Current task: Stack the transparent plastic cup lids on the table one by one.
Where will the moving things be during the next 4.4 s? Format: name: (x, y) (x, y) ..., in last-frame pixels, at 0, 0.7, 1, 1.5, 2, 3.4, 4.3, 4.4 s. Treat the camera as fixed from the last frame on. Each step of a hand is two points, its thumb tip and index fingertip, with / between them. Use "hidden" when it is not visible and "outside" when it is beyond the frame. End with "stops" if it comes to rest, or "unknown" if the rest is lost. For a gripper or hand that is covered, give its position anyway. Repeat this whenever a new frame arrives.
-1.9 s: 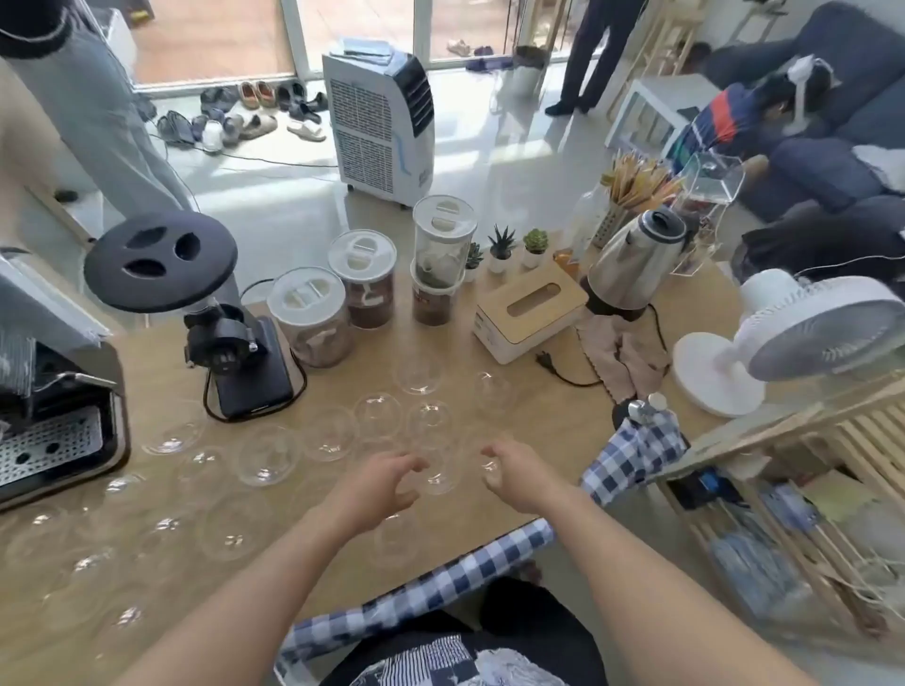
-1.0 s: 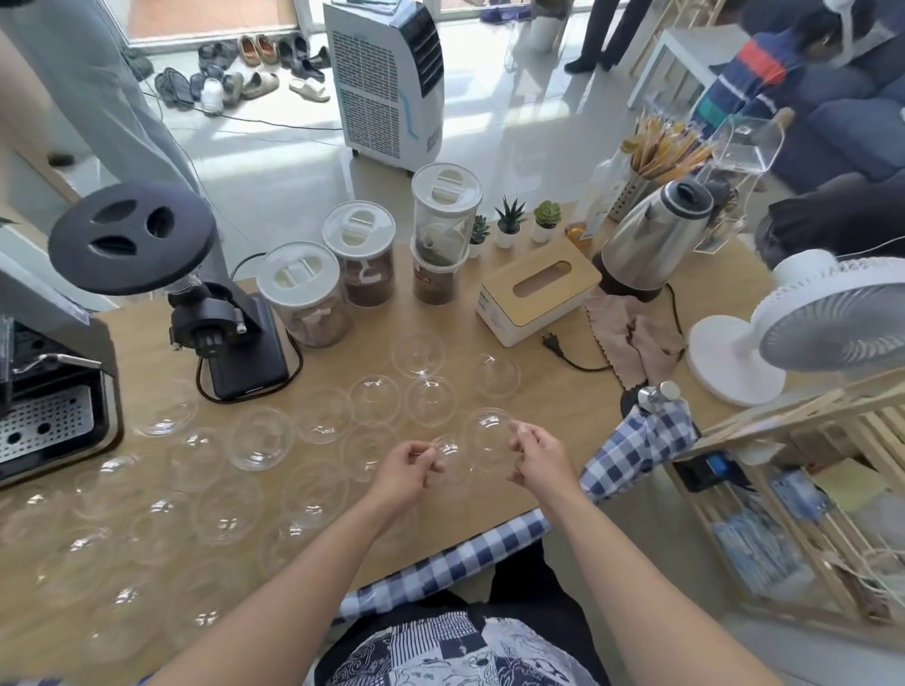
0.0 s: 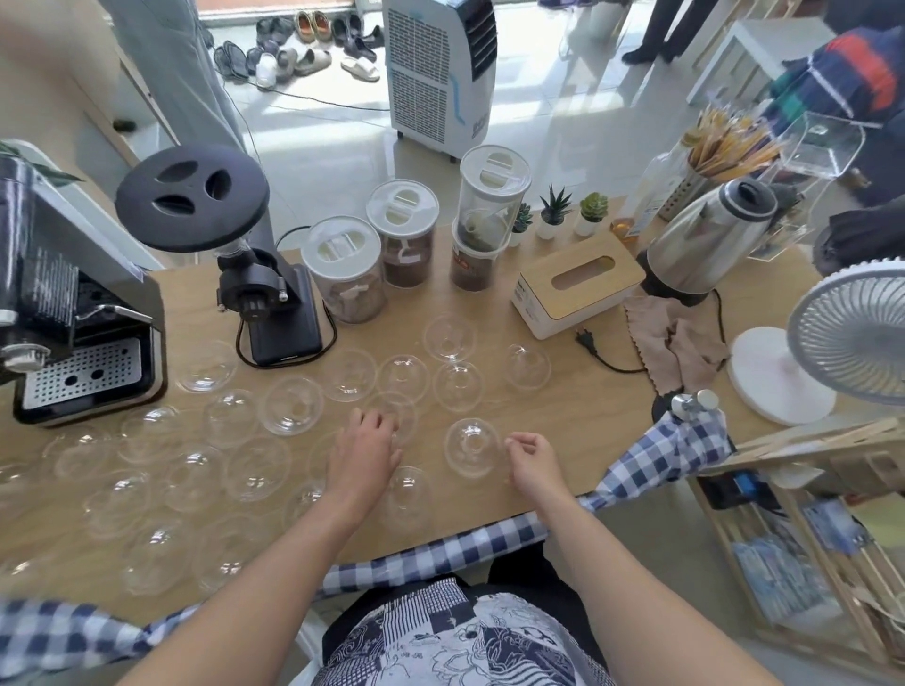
clear plastic dome lid: (390, 419) (467, 395) (481, 428) hidden hidden hidden hidden hidden
clear plastic dome lid: (526, 366) (522, 363) (527, 376) (470, 442) (458, 455) hidden hidden hidden
clear plastic dome lid: (406, 495) (406, 495) (406, 495) (406, 495) (403, 497) (428, 439) hidden hidden
clear plastic dome lid: (458, 386) (458, 386) (458, 386) (458, 386) (458, 386) (452, 391) (421, 448) (419, 451)
left hand: (399, 451)/(396, 428) (435, 420)/(442, 409) (446, 434)/(453, 424) (434, 471)/(415, 437) (418, 516)/(396, 460) (436, 468)/(416, 415) (350, 470)/(351, 460) (349, 466)/(351, 455)
right hand: (512, 438)/(512, 436) (516, 385)/(538, 349) (516, 392)/(541, 359) (471, 463)/(487, 411) (453, 484)/(461, 426) (450, 413)/(460, 369) (416, 470)/(427, 419) (411, 476)/(424, 425)

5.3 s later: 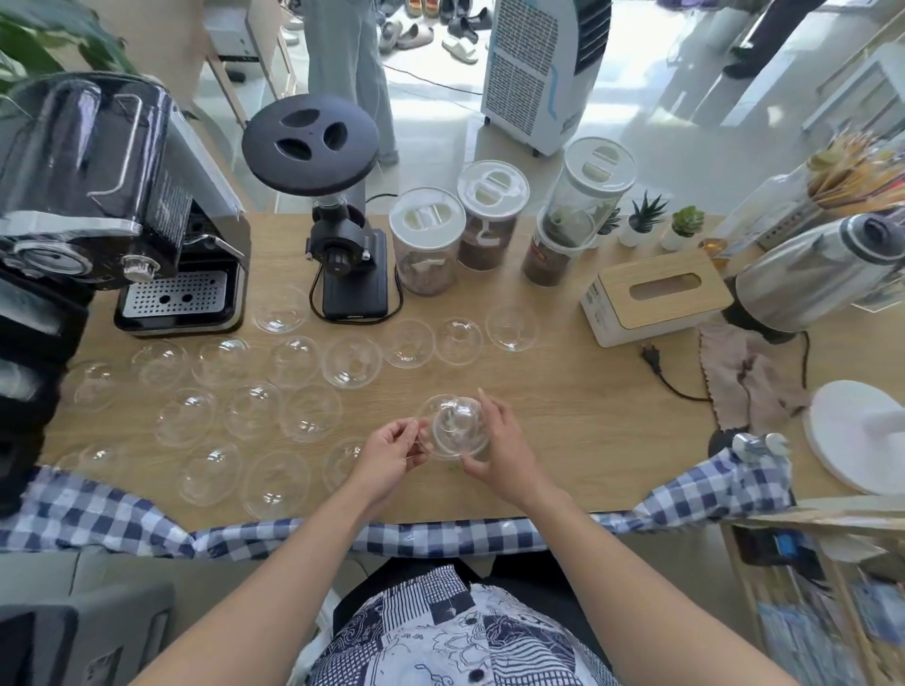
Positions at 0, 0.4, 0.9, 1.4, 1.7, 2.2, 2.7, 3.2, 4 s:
clear plastic dome lid: (460, 426) (460, 426) (462, 400) (452, 393) (452, 393) hidden hidden hidden hidden
clear plastic dome lid: (348, 465) (348, 465) (352, 466) (356, 467) (379, 442) (450, 390) (455, 392) hidden hidden
clear plastic dome lid: (511, 327) (511, 327) (511, 327) (511, 327) (511, 327) (516, 337) (497, 371) (450, 395) (448, 400)
left hand: (418, 432)/(430, 431) (428, 415)/(434, 415) (404, 419)/(398, 406) (389, 478)/(354, 436) (403, 451)/(374, 413) (455, 407)/(440, 357) (469, 414)/(448, 353) (453, 432)/(432, 375) (414, 390)/(405, 369)
right hand: (459, 465)/(477, 390) (458, 461)/(486, 398) (459, 427)/(481, 376) (464, 378)/(481, 354) (507, 373)/(503, 361) (520, 339)/(528, 341) (501, 367)/(519, 368) (460, 378)/(473, 377) (479, 354)/(494, 347)

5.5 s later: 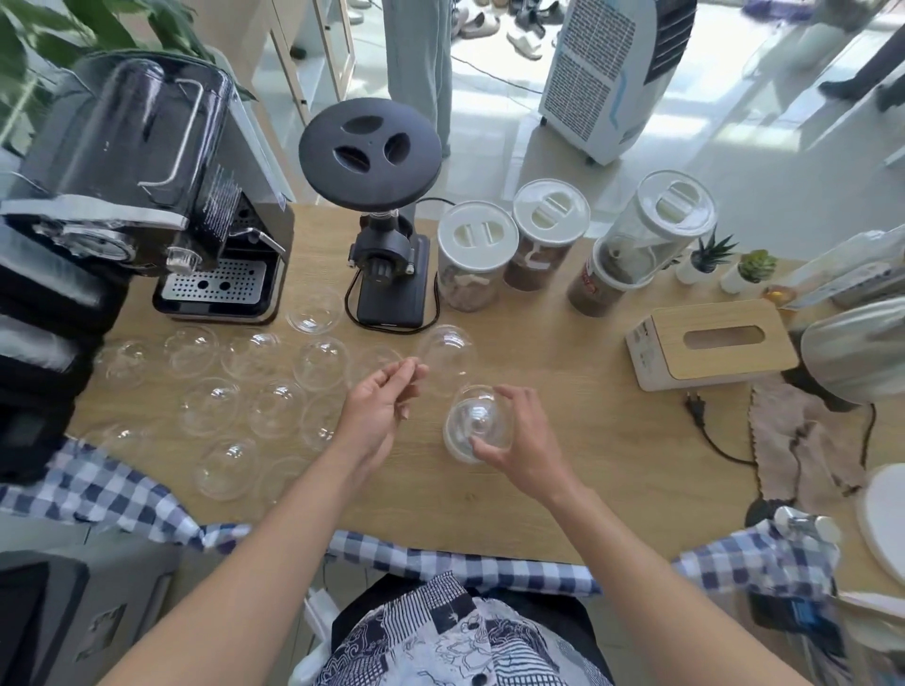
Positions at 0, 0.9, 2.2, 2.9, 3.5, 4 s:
clear plastic dome lid: (479, 416) (429, 435) hidden hidden hidden hidden
clear plastic dome lid: (444, 354) (428, 436) (415, 440) (415, 440) hidden hidden
clear plastic dome lid: (375, 371) (375, 371) (366, 379) (443, 400) (421, 433) (422, 436)
clear plastic dome lid: (324, 421) (324, 421) (310, 413) (359, 403) (417, 437) hidden
left hand: (409, 370)/(414, 365) (391, 432)/(396, 436) (315, 432)/(318, 428) (326, 419)/(342, 422) (374, 430)/(391, 447) (387, 430)/(387, 452)
right hand: (465, 444)/(493, 389) (414, 473)/(446, 403) (363, 390)/(372, 390) (468, 395)/(457, 421) (451, 425)/(452, 447) (415, 437)/(440, 404)

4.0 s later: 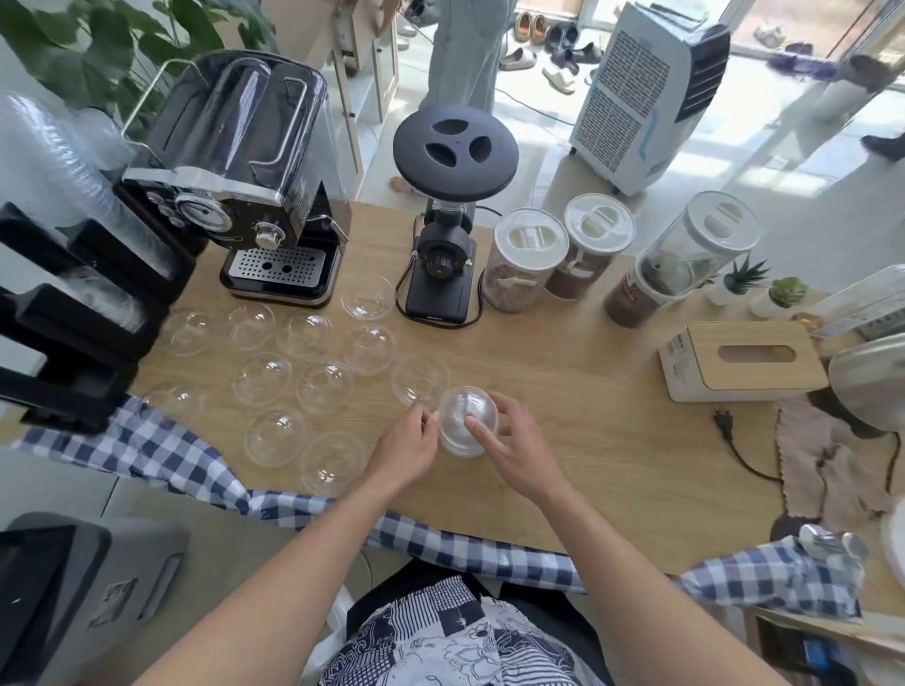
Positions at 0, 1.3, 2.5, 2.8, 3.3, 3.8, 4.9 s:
clear plastic dome lid: (420, 380) (409, 362) (467, 415) (455, 429) (402, 391) (385, 394) (385, 394)
clear plastic dome lid: (332, 463) (328, 427) (462, 423) hidden hidden hidden hidden
clear plastic dome lid: (274, 437) (274, 437) (274, 437) (274, 437) (274, 437) (283, 417) (317, 359)
clear plastic dome lid: (369, 348) (369, 348) (369, 348) (369, 348) (369, 348) (368, 348) (422, 359)
left hand: (434, 411)/(433, 433) (339, 434)/(345, 433) (431, 404)/(432, 407) (420, 416)/(421, 410) (376, 376)/(379, 371) (299, 421)/(290, 396) (319, 380)/(307, 327)
right hand: (466, 416)/(485, 391) (426, 381)/(411, 383) (490, 394)/(487, 398) (469, 401)/(458, 403) (427, 365)/(427, 363) (352, 355)/(377, 322) (387, 380)/(425, 330)

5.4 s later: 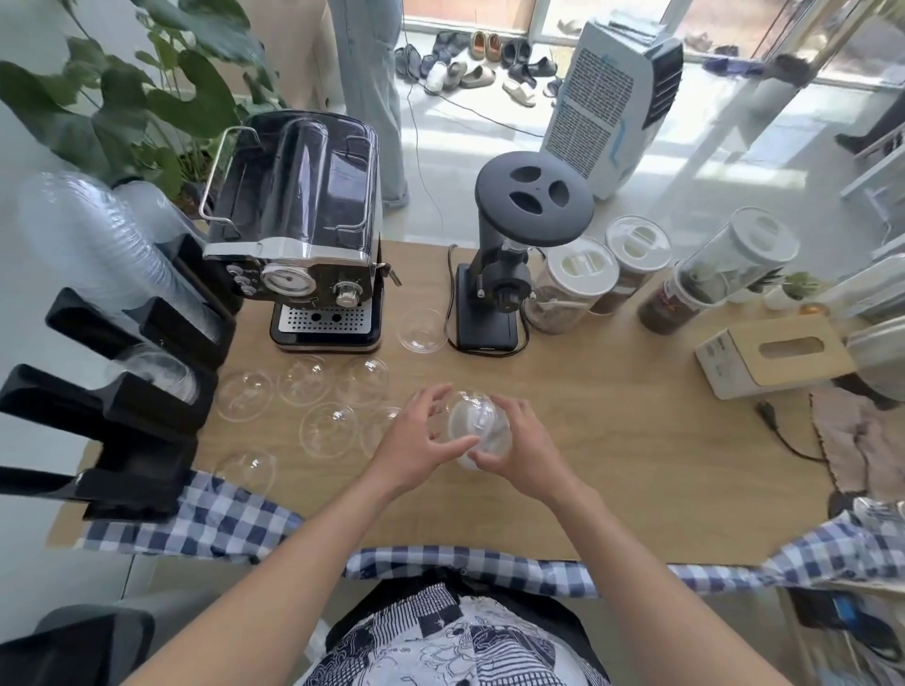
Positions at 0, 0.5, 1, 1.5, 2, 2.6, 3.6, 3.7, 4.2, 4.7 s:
clear plastic dome lid: (382, 431) (382, 431) (382, 431) (391, 434) (382, 428) (408, 383) (468, 426) (470, 421) (471, 415) (468, 413)
clear plastic dome lid: (421, 330) (421, 330) (421, 330) (421, 330) (424, 330) (481, 368) (471, 432) hidden hidden hidden
left hand: (480, 439)/(455, 385) (477, 457)/(469, 397) (474, 458)/(460, 382) (404, 460)/(397, 395) (392, 451)/(374, 390) (426, 406)/(392, 348) (478, 451)/(460, 379) (480, 448)/(464, 377) (485, 448)/(454, 370) (404, 422)/(372, 373)
right hand: (468, 454)/(491, 396) (460, 468)/(483, 404) (460, 467)/(496, 391) (420, 371)/(428, 370) (413, 367)/(416, 352) (503, 358)/(500, 342) (500, 415)/(494, 410) (504, 415)/(495, 407) (521, 407)/(510, 388) (450, 368)/(445, 344)

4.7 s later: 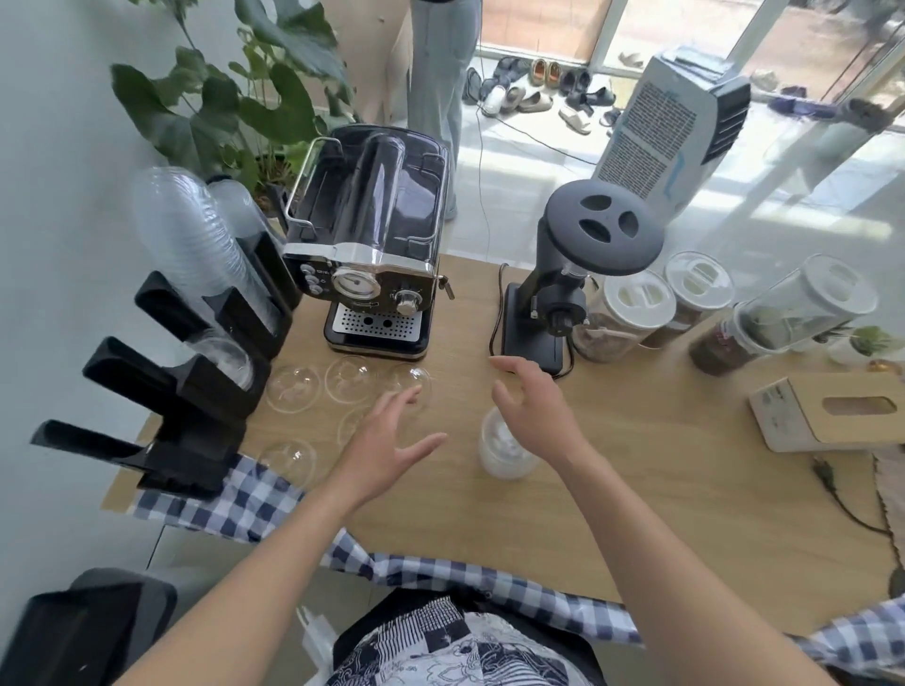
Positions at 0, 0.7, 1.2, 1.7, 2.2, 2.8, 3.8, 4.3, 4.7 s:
clear plastic dome lid: (410, 385) (402, 401) (406, 418) (380, 417) (356, 447) (361, 447) hidden hidden hidden
clear plastic dome lid: (349, 379) (349, 379) (349, 379) (349, 379) (349, 379) (346, 379) (377, 381) (367, 456) (377, 461)
clear plastic dome lid: (293, 388) (293, 388) (293, 388) (293, 388) (293, 388) (296, 385) (355, 439) hidden hidden
clear plastic dome lid: (288, 463) (285, 466) (326, 441) (351, 446) hidden hidden hidden hidden hidden
left hand: (448, 434)/(419, 381) (301, 489)/(274, 452) (341, 457)/(320, 410) (372, 466)/(336, 412) (299, 454)/(281, 419) (297, 417)/(285, 364) (373, 449)/(333, 400) (388, 487)/(323, 414) (340, 448)/(326, 442)
right hand: (497, 385)/(493, 361) (407, 418)/(407, 377) (398, 436)/(413, 387) (368, 442)/(387, 387) (351, 471)/(353, 415) (344, 396)/(355, 357) (363, 398)/(380, 353) (367, 473)/(374, 419) (378, 450)/(397, 422)

